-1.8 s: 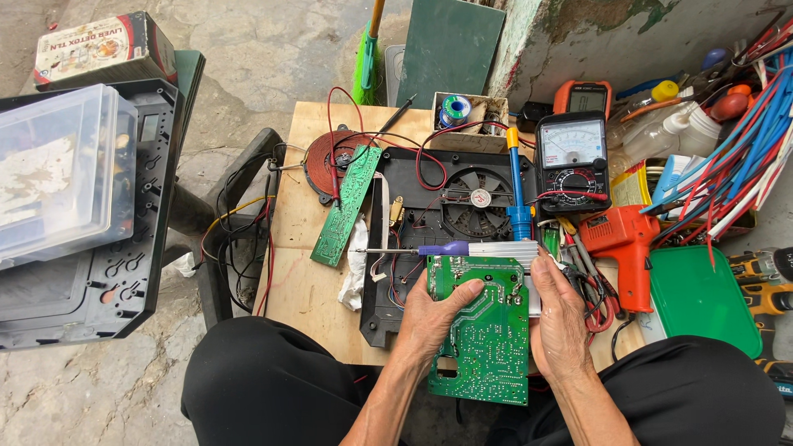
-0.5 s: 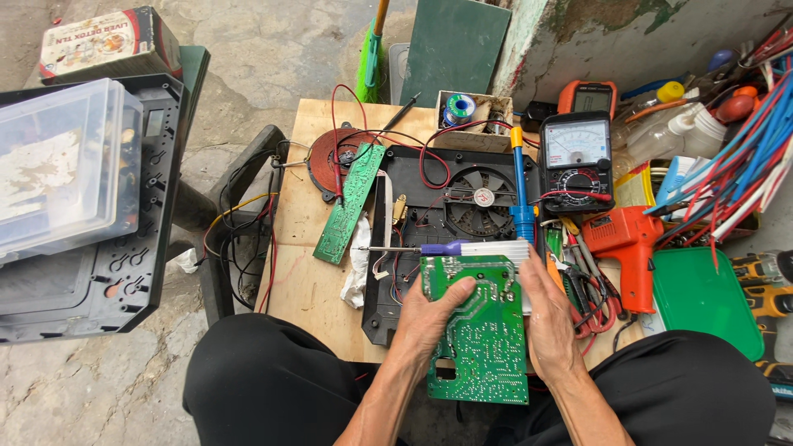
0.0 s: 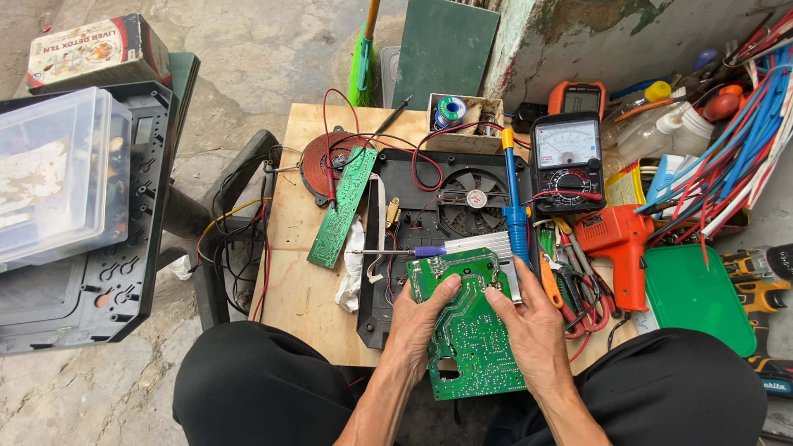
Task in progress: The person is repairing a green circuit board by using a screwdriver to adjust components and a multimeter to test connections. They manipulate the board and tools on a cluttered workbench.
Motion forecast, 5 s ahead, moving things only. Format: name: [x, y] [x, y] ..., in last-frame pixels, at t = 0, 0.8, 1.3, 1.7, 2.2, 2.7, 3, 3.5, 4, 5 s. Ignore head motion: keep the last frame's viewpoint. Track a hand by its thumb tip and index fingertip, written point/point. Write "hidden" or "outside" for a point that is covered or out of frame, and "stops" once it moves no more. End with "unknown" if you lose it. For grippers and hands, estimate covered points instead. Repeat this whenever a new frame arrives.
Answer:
green circuit board with heatsink: [468, 322] [467, 323] [463, 326] [453, 324] [454, 323] [453, 324] [455, 325] [450, 327] [446, 324] [437, 322]
left hand: [457, 279]/[447, 268] [449, 278]/[447, 274] [439, 276]/[439, 274] [429, 275]/[430, 273] [430, 275]/[430, 272] [430, 275]/[429, 272] [430, 278]/[429, 273] [426, 279]/[425, 276] [424, 277]/[423, 273] [406, 278]/[403, 275]
right hand: [490, 292]/[515, 253] [487, 295]/[508, 254] [503, 286]/[504, 255] [483, 300]/[483, 277] [483, 301]/[480, 281] [486, 298]/[485, 277] [495, 274]/[495, 255] [493, 280]/[495, 258] [475, 296]/[475, 282] [485, 287]/[479, 283]

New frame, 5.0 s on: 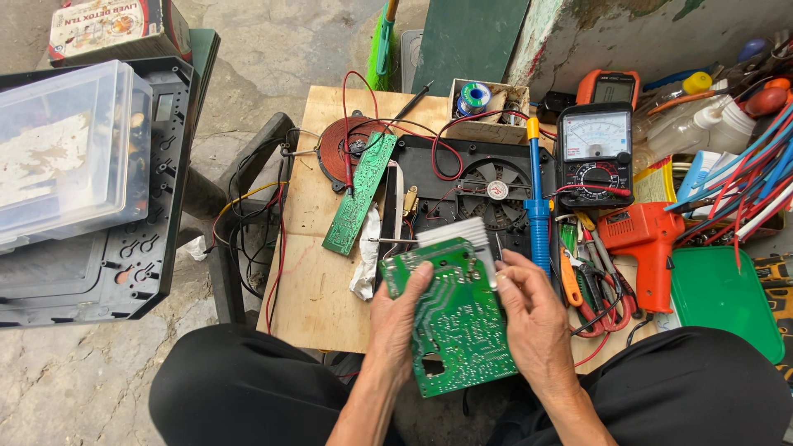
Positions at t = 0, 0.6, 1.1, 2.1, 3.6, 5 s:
green circuit board with heatsink: [454, 315] [373, 300] [387, 246] [451, 243] [455, 270] [485, 277]
gray test probe with red lead: hidden hidden hidden [601, 252] [720, 198] [541, 225]
left hand: [425, 269]/[420, 265] [339, 258]/[340, 256] [354, 193]/[356, 201] [413, 191]/[413, 202] [417, 213]/[428, 215] [444, 263]/[437, 243]
right hand: [505, 282]/[498, 277] [500, 262]/[492, 252] [501, 287]/[494, 278] [585, 286]/[584, 276] [752, 154]/[758, 117] [520, 215]/[511, 215]

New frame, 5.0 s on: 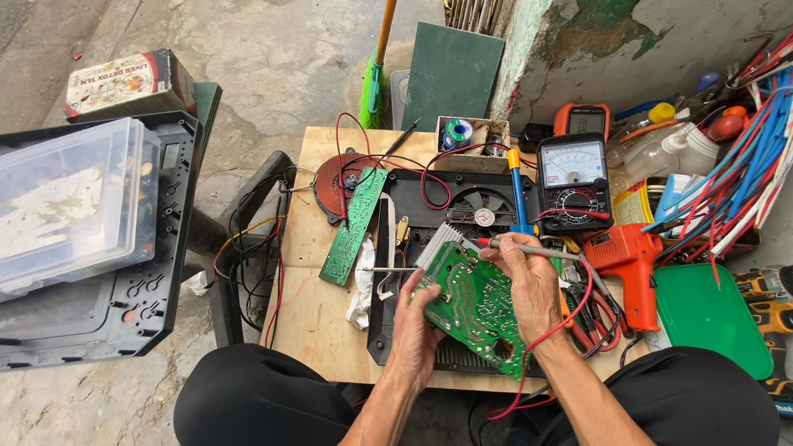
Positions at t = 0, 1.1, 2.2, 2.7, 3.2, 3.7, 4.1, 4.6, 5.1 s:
green circuit board with heatsink: [477, 301] [489, 282] [474, 264] [474, 265] [477, 269] [483, 273] [489, 275] stops
gray test probe with red lead: [527, 249] [489, 290] [456, 294] [456, 299] [463, 290] [467, 285] [477, 285] [475, 288] [474, 292]
right hand: [506, 240]/[499, 241] [457, 284]/[456, 276] [433, 292]/[432, 288] [430, 296]/[425, 289] [436, 290]/[433, 281] [440, 286]/[438, 281] [451, 283]/[450, 279] [449, 286]/[450, 283] [449, 291]/[447, 288]

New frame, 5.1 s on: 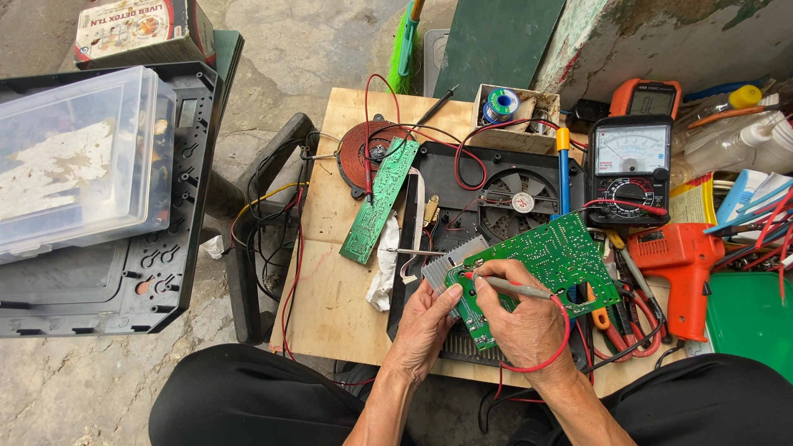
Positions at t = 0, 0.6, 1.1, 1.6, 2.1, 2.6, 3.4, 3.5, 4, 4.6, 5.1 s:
green circuit board with heatsink: [528, 271] [525, 269] [525, 266] [522, 269] [526, 274] [525, 289] [520, 301] [519, 301] [531, 295] [524, 299] [527, 301]
purple-handled screwdriver: [416, 251] [416, 251] [416, 251] [416, 251] [416, 251] [416, 251] [416, 251] [416, 251] [416, 251] [403, 250] [406, 228]
gray test probe with red lead: [511, 285] [498, 291] [500, 302] [489, 284] [490, 276] [497, 272] [582, 269] [590, 271] hidden hidden hidden
right hand: [483, 281]/[480, 278] [473, 285]/[467, 281] [469, 290]/[460, 283] [467, 282]/[467, 275] [472, 277]/[473, 275] [476, 275]/[477, 276] [545, 255]/[548, 240] [560, 251]/[561, 235] [620, 254]/[609, 204] [435, 249]/[432, 249] [440, 228]/[439, 238]

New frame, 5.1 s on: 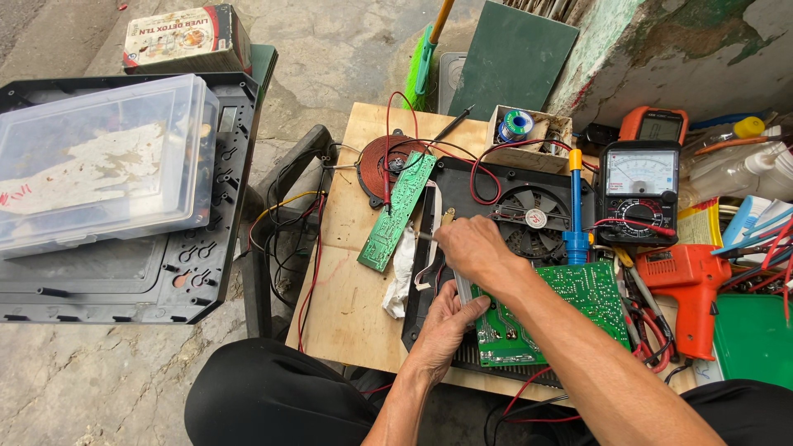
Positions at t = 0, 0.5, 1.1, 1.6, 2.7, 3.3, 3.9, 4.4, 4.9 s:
green circuit board with heatsink: [543, 313] [535, 309] [526, 298] stops
purple-handled screwdriver: [428, 238] [500, 231] [556, 328] [571, 304] [591, 262] [581, 275] [547, 279] [536, 281] [535, 278]
left hand: [487, 300]/[478, 286] [482, 299]/[477, 281] [476, 295]/[469, 276] stops
right hand: [456, 240]/[454, 249] [514, 247]/[513, 248] [529, 276]/[510, 271] [545, 271]/[512, 252] [548, 252]/[520, 245] [517, 281]/[510, 279] [498, 284]/[494, 280] [491, 285]/[490, 280] [487, 289]/[489, 279]

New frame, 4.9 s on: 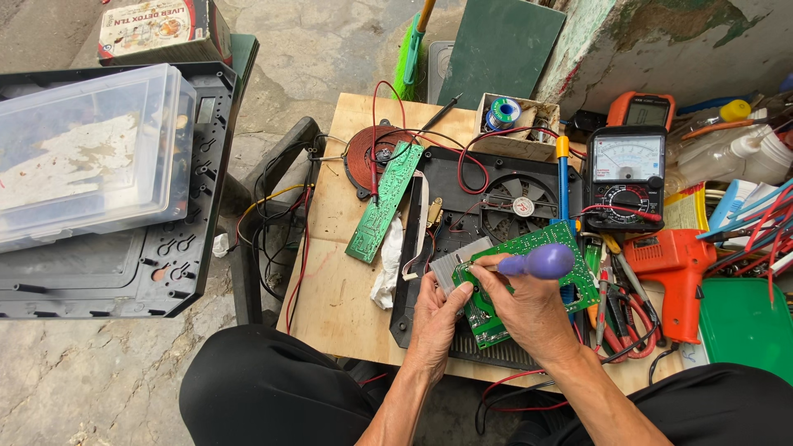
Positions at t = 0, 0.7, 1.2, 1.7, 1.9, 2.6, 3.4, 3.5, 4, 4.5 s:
purple-handled screwdriver: [520, 264] [520, 267] [518, 256] [519, 261] [522, 262] [509, 235] [506, 238] [499, 230] stops
left hand: [467, 286]/[457, 267] [467, 283]/[462, 263] [468, 283]/[463, 267] [467, 282]/[462, 266] [468, 283]/[462, 262] [470, 262]/[443, 235] [490, 280]/[429, 235] stops
right hand: [474, 276]/[476, 267] [471, 274]/[480, 270] [468, 268]/[478, 270] [474, 277]/[490, 240] [504, 274]/[536, 214] [508, 232]/[513, 217] [483, 238]/[508, 231] [475, 236]/[493, 218] [480, 230]/[480, 204] [485, 234]/[491, 215]

